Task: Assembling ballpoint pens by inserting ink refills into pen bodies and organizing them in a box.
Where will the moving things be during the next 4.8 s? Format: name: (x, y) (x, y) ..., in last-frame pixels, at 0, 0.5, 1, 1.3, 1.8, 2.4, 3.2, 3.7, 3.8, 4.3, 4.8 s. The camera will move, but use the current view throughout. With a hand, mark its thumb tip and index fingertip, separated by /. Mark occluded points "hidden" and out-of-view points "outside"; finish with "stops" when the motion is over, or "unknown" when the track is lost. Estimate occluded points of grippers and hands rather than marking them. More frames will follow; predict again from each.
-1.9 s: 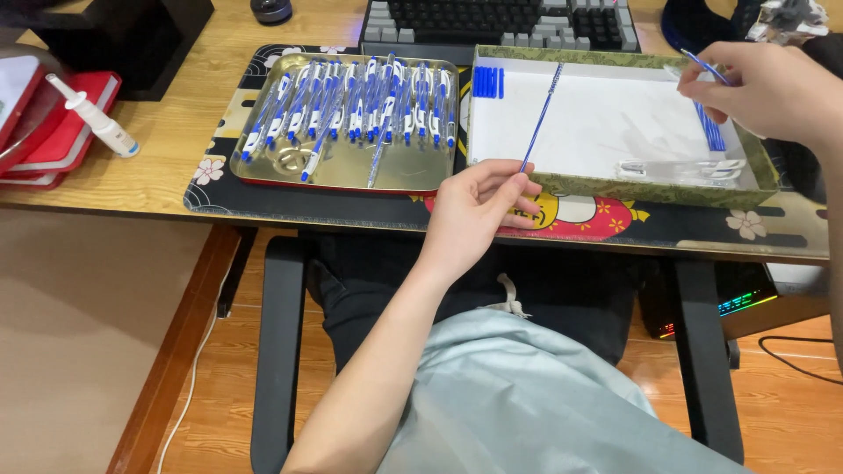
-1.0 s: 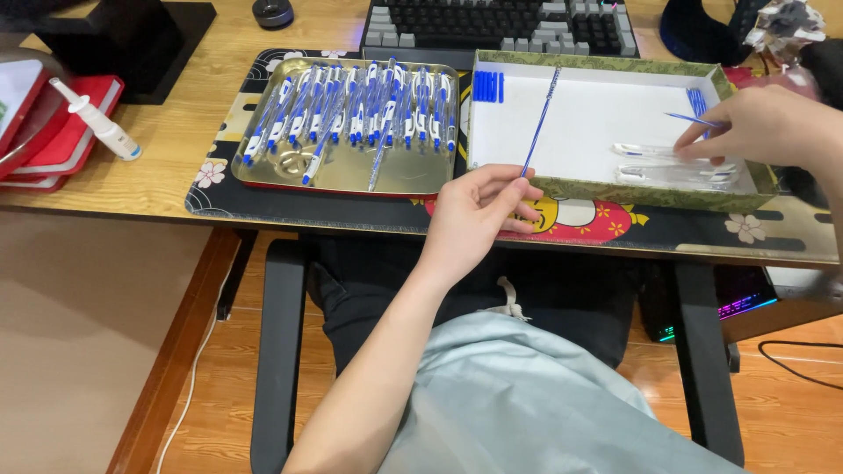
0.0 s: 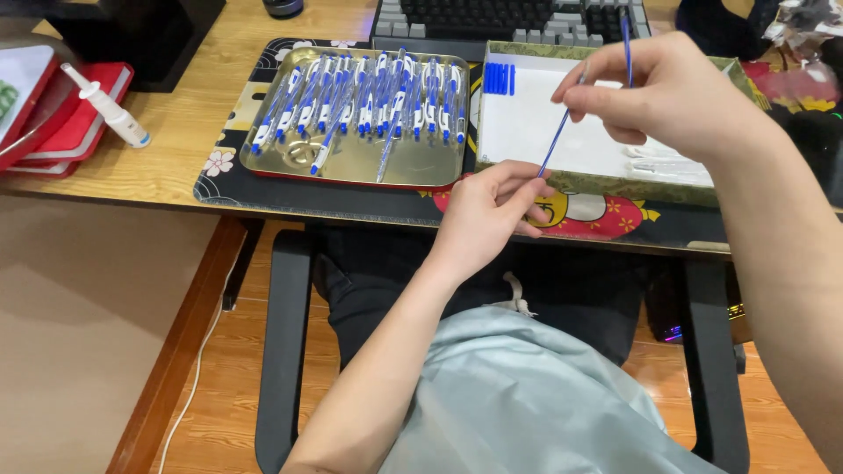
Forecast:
blue ink refill: (627, 47) (573, 38) (507, 107) (503, 113) (545, 67) (691, 56) (707, 71) (692, 72) (685, 85) (673, 105) (705, 127)
blue ink refill: (560, 129) (547, 124) (548, 123) (541, 119) (509, 119) (678, 91) (726, 128) hidden hidden hidden hidden
clear ballpoint pen with white clip: (333, 124) (333, 124) (333, 124) (333, 124) (333, 124) (333, 124) (333, 124) (333, 124) (333, 124) (333, 116) (460, 115)
small metal spring: (580, 82) (524, 80) (486, 152) hidden hidden hidden hidden hidden hidden hidden hidden
left hand: (541, 184)/(552, 176) (537, 185)/(547, 181) (537, 185)/(547, 180) (536, 182)/(545, 174) (524, 170)/(529, 158) (528, 174)/(536, 155) (528, 177)/(543, 167) (390, 120)/(394, 110) (345, 130)/(330, 119) (333, 134)/(321, 133) (463, 111)/(461, 105)
right hand: (562, 97)/(565, 112) (529, 68)/(527, 90) (489, 147)/(491, 153) (482, 154)/(484, 152) (509, 89)/(519, 125) (678, 78)/(694, 116) (707, 94)/(725, 118) (670, 93)/(644, 115) (658, 103)/(631, 124) (638, 122)/(614, 142) (694, 108)/(633, 134)

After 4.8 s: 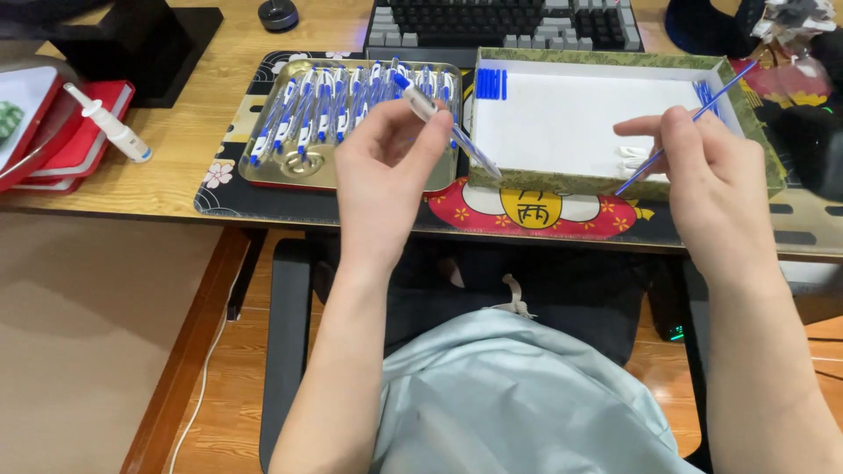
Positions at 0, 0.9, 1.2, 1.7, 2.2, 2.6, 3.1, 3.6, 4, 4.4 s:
blue ink refill: (686, 128) (586, 183) (589, 183) (613, 156) (666, 135) (649, 125) (660, 51) (524, 79) (499, 82) (512, 69)
clear ballpoint pen with white clip: (445, 124) (519, 177) (520, 171) (545, 182) (536, 193) (552, 200) (544, 228) (538, 222) (536, 224) (531, 213)
blue pen plunger: hidden hidden hidden hidden hidden (586, 160) (592, 101) (526, 88) (504, 85) (508, 85)
left hand: (447, 119)/(446, 113) (514, 157)/(521, 138) (509, 152)/(511, 139) (557, 179)/(552, 154) (553, 182)/(545, 157) (573, 210)/(560, 190) (561, 210)/(569, 197) (553, 204)/(561, 193) (552, 206)/(560, 196) (542, 192)/(560, 182)
right hand: (674, 109)/(618, 136) (556, 171)/(530, 160) (560, 169)/(532, 165) (607, 139)/(560, 168) (642, 123)/(597, 122) (592, 151)/(575, 152) (614, 75)/(585, 89) (536, 91)/(525, 88) (518, 94)/(507, 80) (514, 84)/(511, 66)

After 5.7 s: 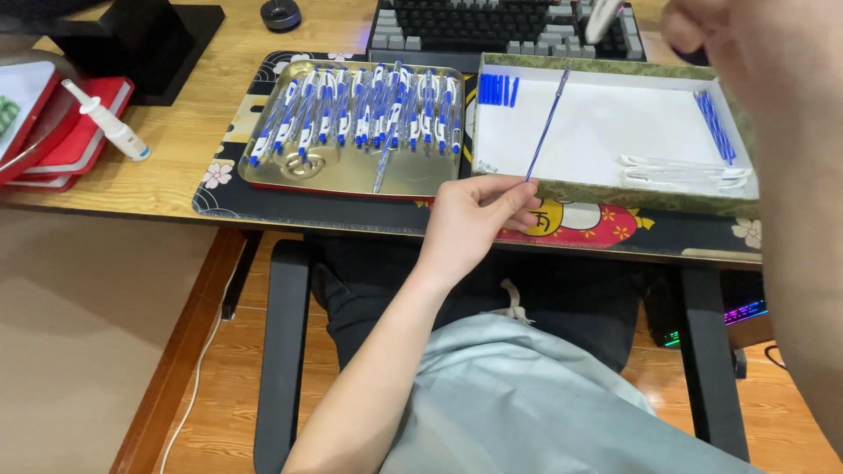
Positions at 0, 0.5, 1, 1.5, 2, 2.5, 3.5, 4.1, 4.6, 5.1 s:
blue ink refill: hidden hidden hidden (654, 39) (655, 100) (691, 134) (628, 45) (523, 142) (546, 82) (588, 74)
clear ballpoint pen with white clip: (605, 16) (653, 42) (622, 69) (631, 77) (653, 114) (669, 154) stops
blue ink refill: (547, 126) (520, 105) (502, 95) (501, 92) (492, 92) (505, 97) (550, 140) (534, 125) (502, 108) (578, 93)
small metal spring: (562, 84) (529, 55) (506, 45) (501, 42) (497, 44) (505, 44) (577, 96) (512, 167) hidden hidden
left hand: (532, 187)/(538, 185) (512, 174)/(518, 176) (501, 168)/(515, 166) (499, 166)/(511, 165) (495, 166)/(509, 165) (499, 167)/(513, 167) (521, 192)/(527, 200) (513, 187)/(520, 185) (503, 176)/(516, 175) (505, 178)/(518, 181)
right hand: outside outside/(719, 32) (615, 19)/(597, 9) (632, 64)/(623, 66) (649, 108)/(647, 99) (678, 149)/(684, 150) (587, 70)/(591, 89) (513, 174)/(513, 165) (523, 100)/(513, 127) (578, 86)/(579, 112)

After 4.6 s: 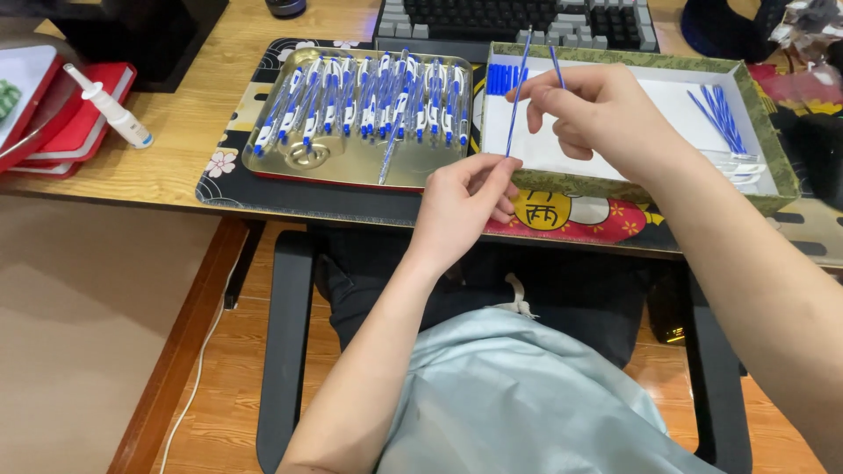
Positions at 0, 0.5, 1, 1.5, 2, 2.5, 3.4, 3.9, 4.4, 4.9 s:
blue ink refill: (558, 71) (601, 64) (683, 93) (693, 87) (700, 78) (721, 69) (706, 62) (743, 127) (616, 140) (641, 162)
blue ink refill: (519, 95) (600, 83) (711, 117) (700, 113) (709, 118) stops
clear ballpoint pen with white clip: hidden hidden hidden hidden hidden hidden (582, 99) (636, 158) (562, 176) (532, 189)
left hand: (511, 169)/(524, 167) (513, 171)/(526, 173) (511, 172)/(527, 174) (510, 174)/(526, 177) (446, 133)/(456, 129) (334, 131)/(328, 127) (492, 138)/(498, 137) (558, 201)/(563, 206) (561, 180)/(576, 186) (536, 162)/(540, 147)
right hand: (533, 91)/(522, 118) (590, 76)/(590, 104) (687, 107)/(721, 118) (698, 108)/(726, 123) (696, 94)/(727, 115) (707, 86)/(738, 114) (673, 57)/(638, 53) (713, 114)/(686, 121) (593, 162)/(564, 164) (612, 148)/(582, 155)

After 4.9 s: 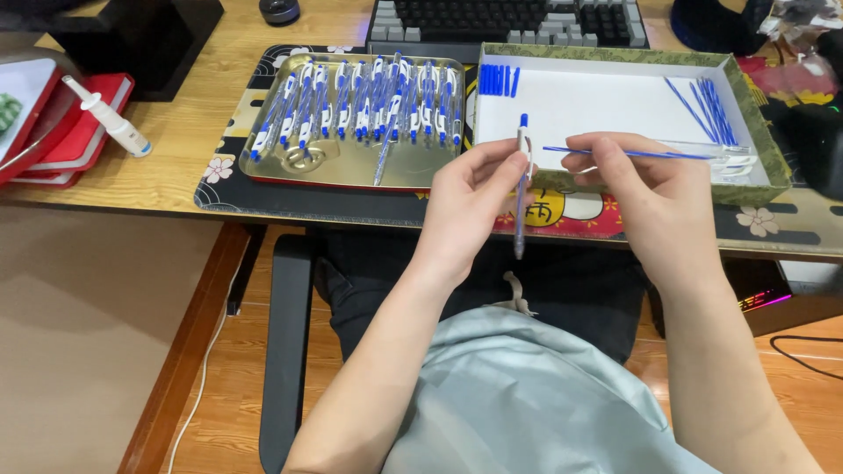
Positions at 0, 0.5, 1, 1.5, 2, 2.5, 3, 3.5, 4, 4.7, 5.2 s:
blue ink refill: (627, 154) (592, 178) (588, 179) (617, 157) (611, 157) (670, 142) (674, 139) (673, 60) (532, 70) (507, 64) (554, 77)
clear ballpoint pen with white clip: (523, 184) (526, 174) (525, 169) (544, 182) (557, 185) (548, 200) (562, 214) (550, 220) (535, 214) (534, 212) (526, 211)
blue pen plunger: hidden hidden hidden hidden hidden hidden (605, 156) (612, 86) (534, 84) (508, 82) (515, 82)
left hand: (525, 158)/(530, 143) (508, 149)/(512, 134) (508, 148)/(511, 132) (553, 177)/(552, 149) (570, 188)/(563, 159) (561, 189)/(557, 167) (579, 215)/(574, 197) (562, 200)/(572, 185) (545, 190)/(551, 178) (544, 190)/(548, 173) (533, 176)/(538, 168)
right hand: (598, 142)/(570, 150) (561, 168)/(535, 164) (557, 168)/(534, 164) (592, 150)/(562, 158) (591, 154)/(567, 179) (630, 150)/(589, 133) (604, 154)/(580, 156) (620, 88)/(602, 84) (538, 81)/(544, 99) (508, 80)/(508, 67) (536, 94)/(520, 108)

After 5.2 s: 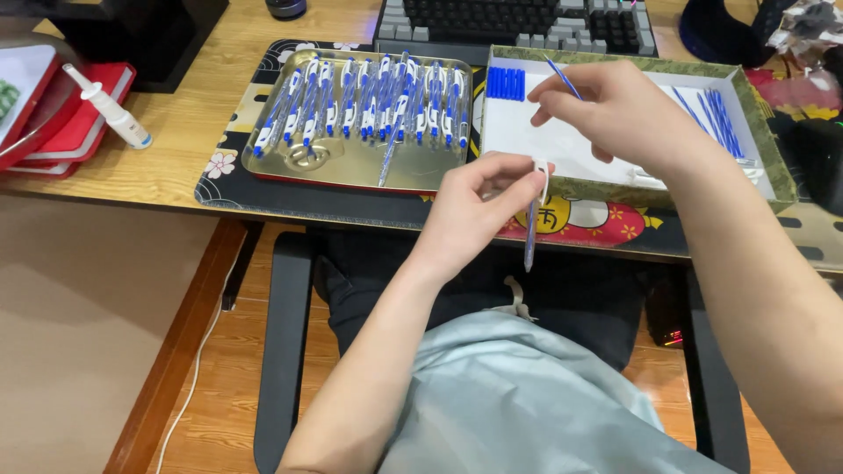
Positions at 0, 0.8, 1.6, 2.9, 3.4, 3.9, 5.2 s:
blue ink refill: (565, 80) (619, 143) (641, 33) (727, 143) (636, 93) (544, 122) (533, 99)
clear ballpoint pen with white clip: (535, 216) (539, 155) (570, 70) (680, 157) (690, 157) (709, 158) (709, 158)
blue ink refill: hidden hidden (550, 153) (558, 134) (559, 142) (565, 147) (502, 129)
small metal spring: hidden hidden hidden (567, 98) (574, 105) (514, 149) hidden
left hand: (541, 180)/(546, 172) (491, 144)/(493, 129) (543, 196)/(544, 197) (547, 194)/(546, 196) (546, 196)/(544, 203) (544, 205)/(544, 196) (518, 171)/(530, 181)
right hand: (546, 97)/(529, 111) (588, 178)/(566, 158) (575, 57)/(572, 58) (705, 187)/(708, 187) (588, 111)/(556, 112) (515, 152)/(518, 148) (516, 126)/(507, 149)

